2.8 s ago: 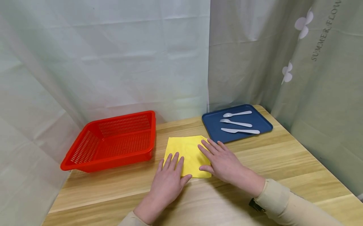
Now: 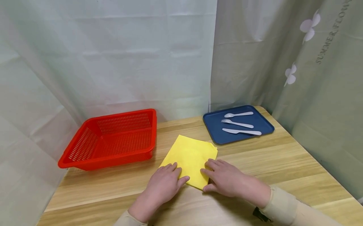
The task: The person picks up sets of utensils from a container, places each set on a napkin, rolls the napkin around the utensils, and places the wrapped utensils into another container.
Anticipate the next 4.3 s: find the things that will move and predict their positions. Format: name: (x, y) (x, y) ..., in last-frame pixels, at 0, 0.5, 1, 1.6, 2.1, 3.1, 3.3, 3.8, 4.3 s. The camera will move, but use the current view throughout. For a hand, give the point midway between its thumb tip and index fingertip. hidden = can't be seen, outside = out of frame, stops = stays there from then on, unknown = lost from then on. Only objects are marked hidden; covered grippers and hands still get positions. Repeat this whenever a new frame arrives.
yellow napkin: (189, 159) (190, 160) (190, 160) (192, 162) (196, 164) stops
right hand: (196, 182) (195, 166) (195, 167) (197, 173) (201, 176) stops

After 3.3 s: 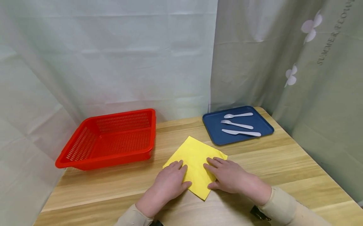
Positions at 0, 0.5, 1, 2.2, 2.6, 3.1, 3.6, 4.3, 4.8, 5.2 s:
left hand: (182, 176) (179, 177) (173, 177) (171, 178) stops
right hand: (200, 177) (200, 178) (200, 177) (204, 165) (214, 152) (224, 142) (231, 136) (237, 133) (240, 134) (241, 134)

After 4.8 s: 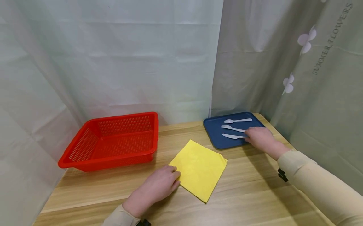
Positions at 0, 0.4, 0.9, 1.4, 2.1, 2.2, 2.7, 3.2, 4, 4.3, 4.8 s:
white plastic knife: (241, 137) (241, 137) (241, 137) (241, 137) (239, 134) (237, 134) (232, 134) (223, 139) (207, 146) (203, 147) (198, 151)
right hand: (240, 138) (240, 138) (241, 138) (241, 139) (238, 136) (237, 136) (232, 138) (224, 143) (209, 151) (204, 153) (199, 157)

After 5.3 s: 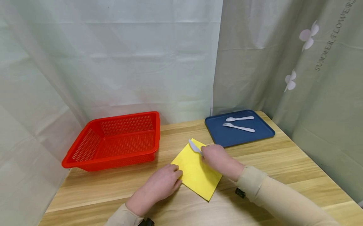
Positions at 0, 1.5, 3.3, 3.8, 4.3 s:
right hand: (199, 157) (198, 165) (193, 171) (193, 171) (193, 168)

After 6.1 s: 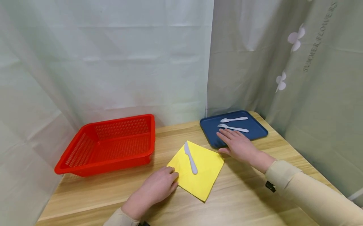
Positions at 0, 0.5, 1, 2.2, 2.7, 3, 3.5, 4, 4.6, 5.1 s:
right hand: (212, 143) (218, 139) (225, 136) (231, 136) (231, 135) (231, 135) (231, 135) stops

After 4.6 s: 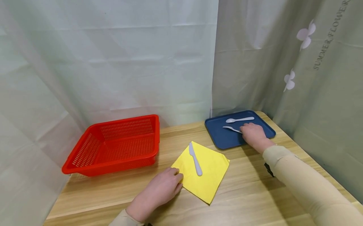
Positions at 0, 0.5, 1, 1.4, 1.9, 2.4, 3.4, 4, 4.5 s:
white plastic fork: (238, 131) (238, 130) (236, 129) (234, 127) (229, 128) (224, 131) (216, 140) (210, 146) (205, 149)
right hand: (238, 133) (238, 133) (238, 132) (235, 131) (231, 134) (226, 137) (217, 146) (207, 150) (203, 154)

